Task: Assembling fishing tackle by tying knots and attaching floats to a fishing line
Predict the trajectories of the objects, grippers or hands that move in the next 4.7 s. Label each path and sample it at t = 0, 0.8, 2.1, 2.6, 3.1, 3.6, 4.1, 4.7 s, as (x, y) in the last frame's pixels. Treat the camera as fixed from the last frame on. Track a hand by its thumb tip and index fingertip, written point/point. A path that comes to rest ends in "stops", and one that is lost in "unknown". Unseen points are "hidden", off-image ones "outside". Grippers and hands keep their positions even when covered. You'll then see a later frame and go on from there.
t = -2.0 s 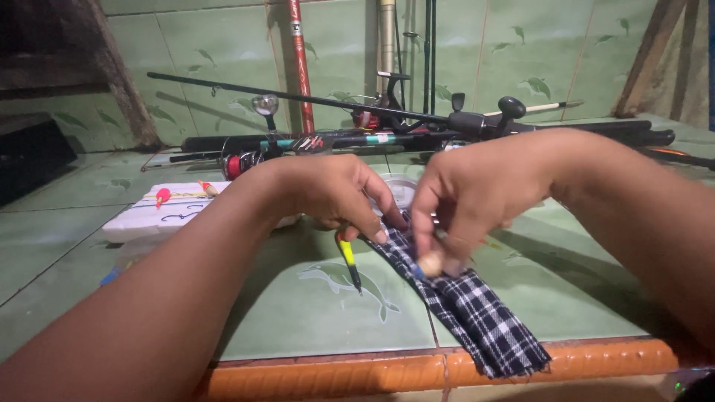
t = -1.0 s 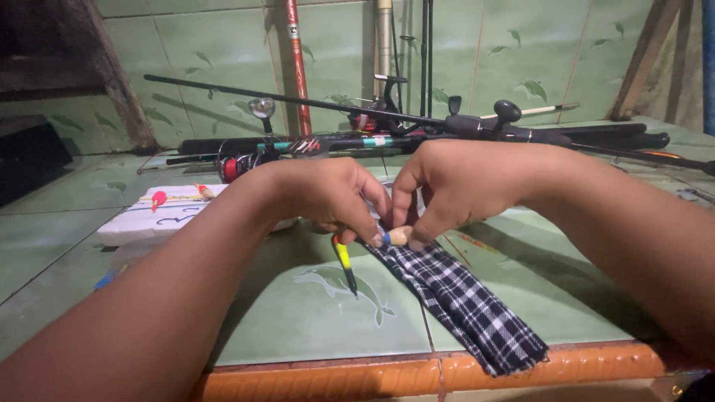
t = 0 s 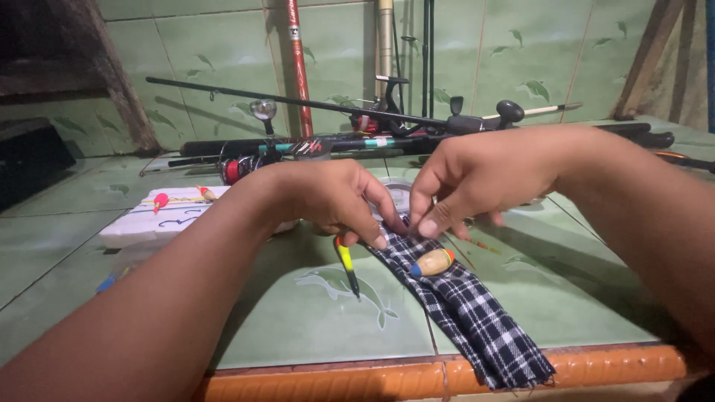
oval wooden float with blue tip: (433, 262) (437, 278) (414, 254) (438, 280) (422, 268) (408, 248) (434, 277) (439, 285)
right hand: (437, 239)/(430, 244) (463, 280)/(436, 277) (436, 271)/(418, 266) (455, 282)/(429, 278) (441, 274)/(419, 267) (429, 264)/(410, 257) (456, 285)/(429, 281) (462, 293)/(436, 290)

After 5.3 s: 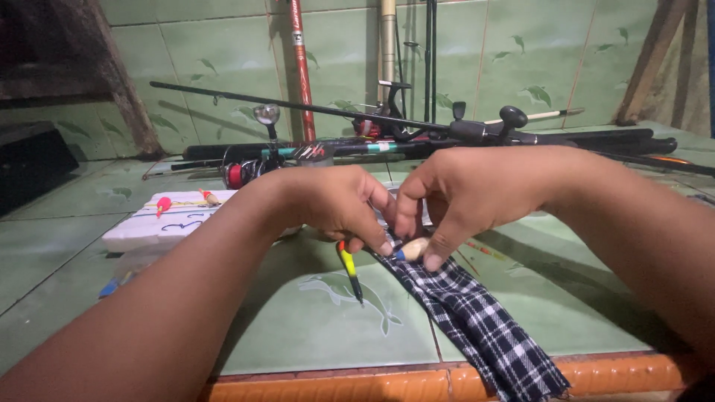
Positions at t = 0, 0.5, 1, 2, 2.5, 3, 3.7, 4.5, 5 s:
oval wooden float with blue tip: (414, 249) (419, 261) (426, 272) (429, 261) (449, 285) (414, 230) (408, 205) stops
slim yellow, orange and black float: (350, 266) (350, 266) (350, 266) (350, 266) (350, 266) (350, 266) (350, 266) (432, 264) (436, 269)
left hand: (380, 255)/(388, 245) (378, 254)/(395, 246) (377, 254)/(398, 245) (379, 256)/(395, 247) (382, 255)/(398, 246) (380, 251)/(391, 240) (333, 252)/(356, 245) (393, 254)/(396, 246) (383, 256)/(391, 242)
right hand: (436, 267)/(413, 249) (437, 274)/(414, 265) (446, 281)/(421, 272) (457, 283)/(436, 271) (468, 293)/(446, 283) (431, 241)/(418, 233) (413, 185)/(408, 184) (433, 261)/(428, 255) (433, 265)/(422, 259)

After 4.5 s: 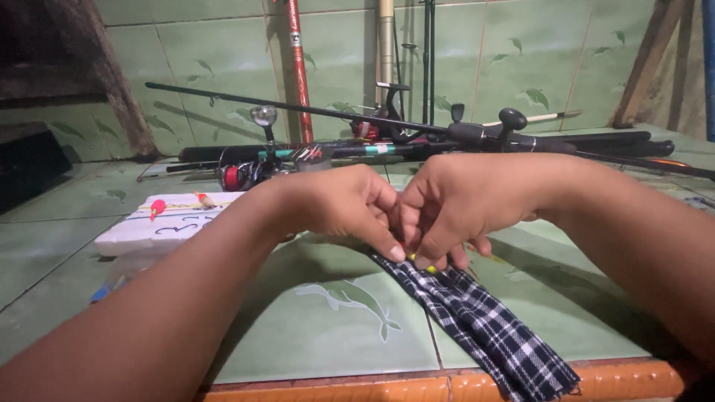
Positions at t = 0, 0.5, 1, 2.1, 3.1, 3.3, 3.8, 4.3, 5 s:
slim yellow, orange and black float: (428, 267) (432, 272) (460, 289) (444, 274) (440, 273) (465, 290) (450, 281) (438, 269) (424, 225)
right hand: (429, 264)/(424, 258) (429, 268)/(418, 262) (441, 284)/(440, 273) (438, 275)/(439, 265) (433, 273)/(433, 260) (444, 285)/(442, 274) (437, 276)/(437, 265) (430, 269)/(433, 259) (429, 208)/(426, 207)

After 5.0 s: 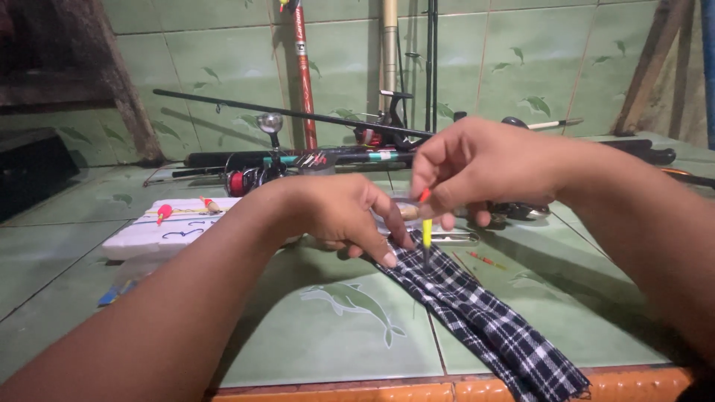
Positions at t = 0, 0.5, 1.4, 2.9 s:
slim yellow, orange and black float: (427, 229) (429, 262) (462, 295) (452, 288)
right hand: (432, 212)/(429, 211) (447, 275)/(462, 263) (449, 289)/(460, 285) (449, 228)/(471, 231)

